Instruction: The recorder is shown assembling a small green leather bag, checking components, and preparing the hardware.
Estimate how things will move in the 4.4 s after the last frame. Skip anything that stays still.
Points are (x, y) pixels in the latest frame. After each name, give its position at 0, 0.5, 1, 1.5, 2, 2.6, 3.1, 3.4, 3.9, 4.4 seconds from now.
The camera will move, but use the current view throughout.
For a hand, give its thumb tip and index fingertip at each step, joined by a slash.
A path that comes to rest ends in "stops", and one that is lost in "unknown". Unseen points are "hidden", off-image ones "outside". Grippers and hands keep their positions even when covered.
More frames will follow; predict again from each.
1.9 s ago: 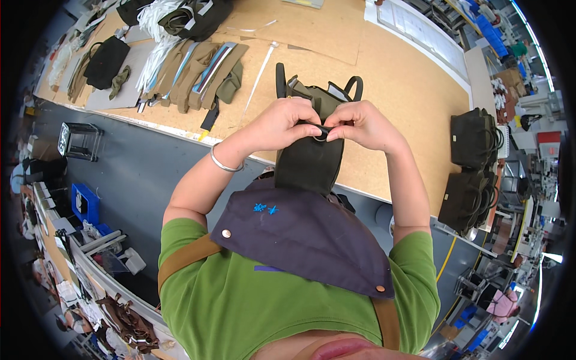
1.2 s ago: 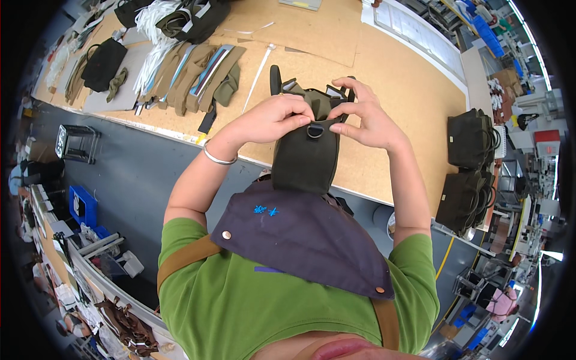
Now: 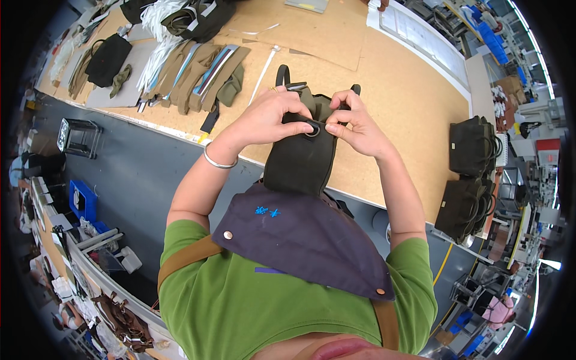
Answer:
olive green handbag: (304, 139) (293, 135) (320, 135) (320, 144) (327, 148) (338, 140) (345, 109) (343, 122) (350, 120) (348, 119)
left hand: (309, 134)/(304, 124) (297, 135)/(291, 125) (321, 147)/(311, 105) (321, 113)/(327, 100) (343, 127)/(353, 117) (274, 131)/(277, 99) (300, 138)/(298, 129) (308, 162)/(311, 156) (318, 157)/(315, 150) (322, 154)/(330, 138)
right hand: (325, 133)/(327, 127) (317, 131)/(319, 125) (340, 125)/(343, 117) (354, 136)/(348, 124) (349, 141)/(355, 141) (391, 164)/(400, 159) (397, 134)/(401, 124) (395, 130)/(396, 116) (340, 146)/(337, 138) (352, 137)/(349, 129)

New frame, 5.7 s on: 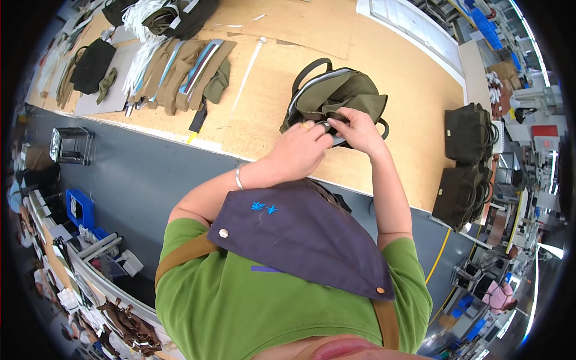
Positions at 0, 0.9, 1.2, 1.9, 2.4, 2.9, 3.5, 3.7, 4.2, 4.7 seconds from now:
olive green handbag: (335, 106) (320, 135) stops
left hand: (322, 153)/(326, 142) (329, 136)/(326, 126) (328, 134)/(324, 125) (334, 135)/(329, 129) (334, 137)/(329, 131) (336, 137)/(329, 133) (335, 139)/(328, 134) (336, 141)/(328, 135) (332, 142)/(330, 132) (330, 142)/(327, 136)
right hand: (330, 123)/(332, 124) (346, 125)/(337, 120) (347, 125)/(336, 120) (364, 126)/(346, 128) (361, 127)/(349, 129) (353, 128)/(346, 130) (349, 139)/(345, 133) (348, 140)/(345, 135) (346, 142)/(345, 138) (342, 141)/(345, 136)

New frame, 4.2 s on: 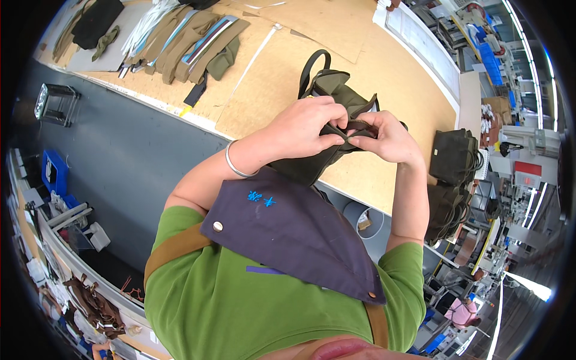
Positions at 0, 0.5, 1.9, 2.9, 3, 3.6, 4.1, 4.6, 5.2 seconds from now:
left hand: (340, 140)/(339, 129) (336, 140)/(335, 133) (344, 111)/(345, 109) (342, 114)/(344, 113) (342, 115)/(343, 112) (349, 132)/(345, 121) (349, 131)/(342, 129) (352, 138)/(344, 132) (336, 120)/(339, 117)
right hand: (352, 142)/(350, 138) (347, 141)/(350, 137) (352, 122)/(357, 119) (351, 123)/(357, 113) (351, 122)/(359, 107) (358, 120)/(372, 109) (357, 122)/(371, 113) (359, 127)/(370, 114) (354, 130)/(359, 112)

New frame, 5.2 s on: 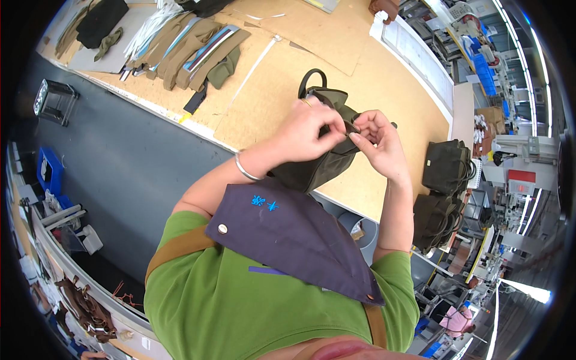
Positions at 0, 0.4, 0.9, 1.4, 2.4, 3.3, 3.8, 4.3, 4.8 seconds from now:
olive green handbag: (320, 139) (325, 124) (315, 118) (321, 114) (317, 140) (330, 140) stops
left hand: (332, 131)/(336, 128) (288, 116)/(293, 114) (298, 149)/(303, 135) (301, 148)/(308, 146) (308, 139)/(312, 127) (316, 137)/(318, 124) (317, 137)/(320, 125) stops
right hand: (349, 141)/(355, 123) (353, 161)/(352, 140) (345, 153)/(346, 149) (317, 151)/(321, 146) (322, 133)/(324, 128) (335, 142)/(327, 138) (335, 143)/(327, 139) (337, 146)/(328, 142) (325, 148)/(328, 148)

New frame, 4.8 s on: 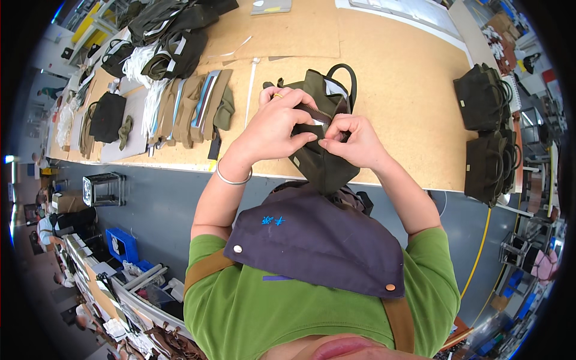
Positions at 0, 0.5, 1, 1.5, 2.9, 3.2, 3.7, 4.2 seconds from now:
left hand: (308, 139)/(306, 130) (309, 129)/(307, 119) (311, 121)/(310, 117) (315, 118)/(307, 115) stops
right hand: (321, 145)/(326, 144) (336, 125)/(335, 118) (331, 115)/(331, 112) (330, 114)/(328, 112) (329, 117)/(327, 115) stops

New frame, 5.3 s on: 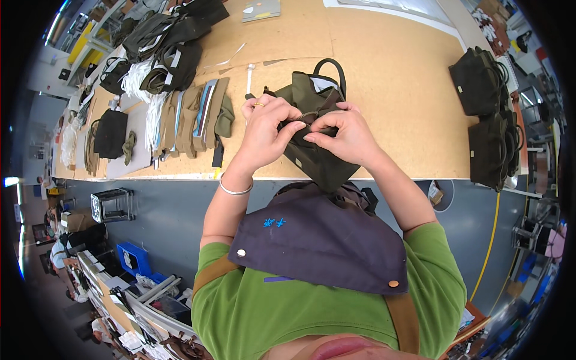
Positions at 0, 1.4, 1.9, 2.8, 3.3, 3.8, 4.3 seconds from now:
left hand: (302, 126)/(296, 122) (303, 130)/(299, 125) (305, 132)/(300, 128) (301, 127)/(297, 122) (302, 124)/(298, 121) (300, 120)/(302, 116) (301, 120)/(301, 111)
right hand: (309, 140)/(317, 135) (307, 142)/(313, 138) (308, 144)/(314, 141) (301, 136)/(306, 133) (303, 133)/(309, 136) (305, 133)/(312, 135) (318, 116)/(315, 111)

